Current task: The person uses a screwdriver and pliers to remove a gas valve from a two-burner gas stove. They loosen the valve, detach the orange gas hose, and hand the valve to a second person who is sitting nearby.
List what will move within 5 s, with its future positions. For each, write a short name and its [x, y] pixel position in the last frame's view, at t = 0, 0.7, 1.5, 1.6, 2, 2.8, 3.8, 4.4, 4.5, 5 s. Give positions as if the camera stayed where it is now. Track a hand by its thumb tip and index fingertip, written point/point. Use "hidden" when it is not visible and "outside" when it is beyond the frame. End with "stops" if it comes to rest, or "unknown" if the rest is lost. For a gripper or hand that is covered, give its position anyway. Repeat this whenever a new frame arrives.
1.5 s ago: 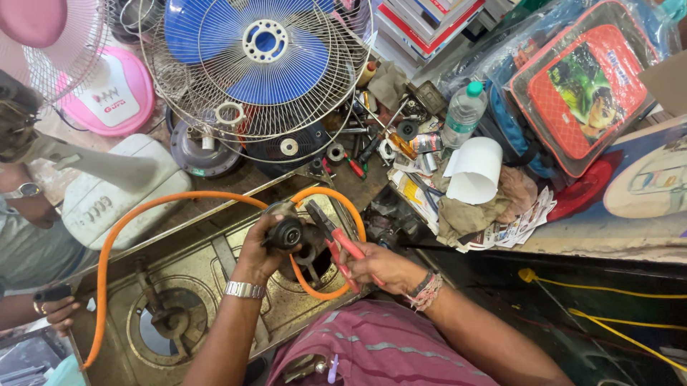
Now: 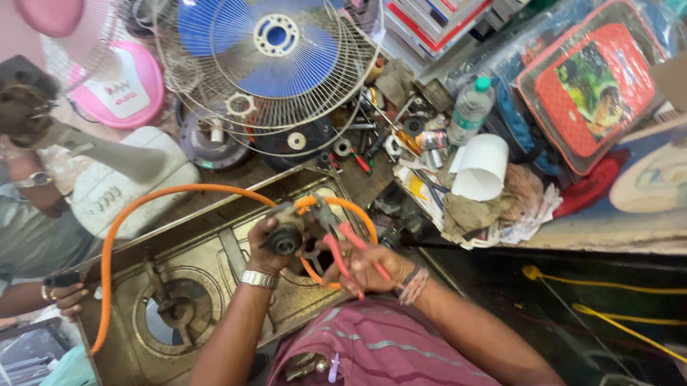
black and metal gas valve: [283, 235] [283, 219] [287, 223] [289, 225] [300, 216] [267, 220] [281, 228] [251, 214] [231, 218] [273, 289]
red-handled pliers: [339, 238] [335, 232] [332, 228] [334, 229] [362, 184] [363, 217] [331, 218] [317, 198] [321, 190] [292, 238]
orange gas hose: [268, 202] [258, 199] [263, 200] [265, 202] [269, 200] [251, 195] [259, 202] [275, 210] [275, 212] [267, 201]
left hand: [269, 215]/[292, 202] [272, 201]/[292, 196] [279, 206]/[296, 200] [279, 207]/[297, 201] [284, 202]/[295, 199] [254, 204]/[275, 196] [283, 210]/[286, 203] [267, 218]/[258, 196] [248, 220]/[246, 201] [269, 273]/[279, 259]
right hand: [358, 255]/[320, 236] [343, 267]/[322, 242] [341, 260]/[337, 251] [342, 255]/[342, 244] [367, 205]/[359, 189] [371, 255]/[355, 221] [346, 247]/[336, 206] [328, 225]/[320, 189] [332, 221]/[332, 191] [323, 282]/[290, 269]

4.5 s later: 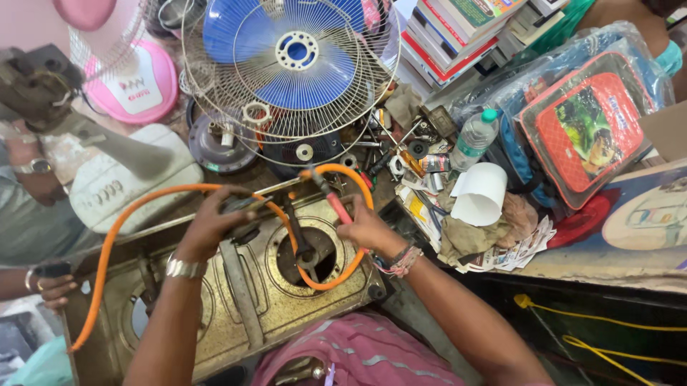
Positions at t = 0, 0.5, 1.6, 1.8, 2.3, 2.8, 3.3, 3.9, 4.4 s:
black and metal gas valve: [243, 214] [270, 292] [153, 324] [141, 337] [134, 343] [68, 342] [103, 168] [248, 301] [252, 258]
red-handled pliers: [334, 200] [308, 241] [367, 177] [353, 169] [359, 175] stops
orange gas hose: [283, 216] [280, 204] [270, 215] [270, 215] [244, 202] [244, 185] [268, 138] [250, 172] [250, 172]
left hand: [259, 219]/[259, 201] [269, 275]/[279, 263] [133, 324]/[143, 316] [112, 335]/[127, 317] [102, 355]/[127, 322] [62, 349]/[40, 314] [135, 186]/[104, 145] [262, 301]/[248, 283] [257, 246]/[246, 243]
right hand: [338, 232]/[341, 204] [327, 290]/[297, 272] [366, 198]/[371, 186] [352, 186]/[357, 167] [238, 224]/[238, 187] [233, 196]/[229, 187] [255, 154]/[254, 141] [345, 260]/[353, 242] [349, 263]/[360, 232]

